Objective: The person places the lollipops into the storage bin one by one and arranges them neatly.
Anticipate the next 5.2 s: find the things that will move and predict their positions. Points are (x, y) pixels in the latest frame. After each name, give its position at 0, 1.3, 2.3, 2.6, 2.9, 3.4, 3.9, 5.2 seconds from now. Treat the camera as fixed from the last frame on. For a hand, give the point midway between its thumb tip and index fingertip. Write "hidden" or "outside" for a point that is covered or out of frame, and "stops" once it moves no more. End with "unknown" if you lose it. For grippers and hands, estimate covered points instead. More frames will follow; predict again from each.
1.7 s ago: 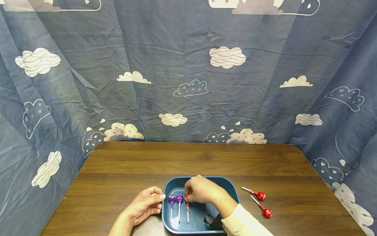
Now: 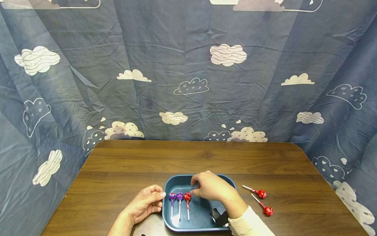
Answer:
red lollipop: (264, 207) (264, 207) (260, 206) (261, 206) (262, 206) (259, 204) (258, 190) (231, 177)
right hand: (197, 189) (276, 197) (271, 206) (271, 206) (270, 203) (268, 201) (262, 182) (237, 169)

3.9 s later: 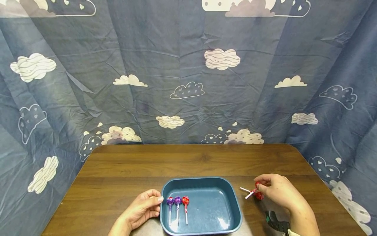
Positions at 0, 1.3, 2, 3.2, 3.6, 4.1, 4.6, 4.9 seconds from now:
red lollipop: (254, 191) (228, 179) (198, 189) (194, 206) stops
right hand: (259, 183) (233, 171) (203, 181) (197, 196) stops

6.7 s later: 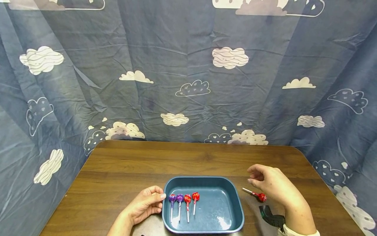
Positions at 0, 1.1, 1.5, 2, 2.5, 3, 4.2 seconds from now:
red lollipop: (256, 195) (255, 195) (256, 198) (258, 196) (256, 183) (224, 189) (204, 204)
right hand: (252, 178) (264, 195) (264, 195) (266, 192) (261, 180) (228, 183) (209, 195)

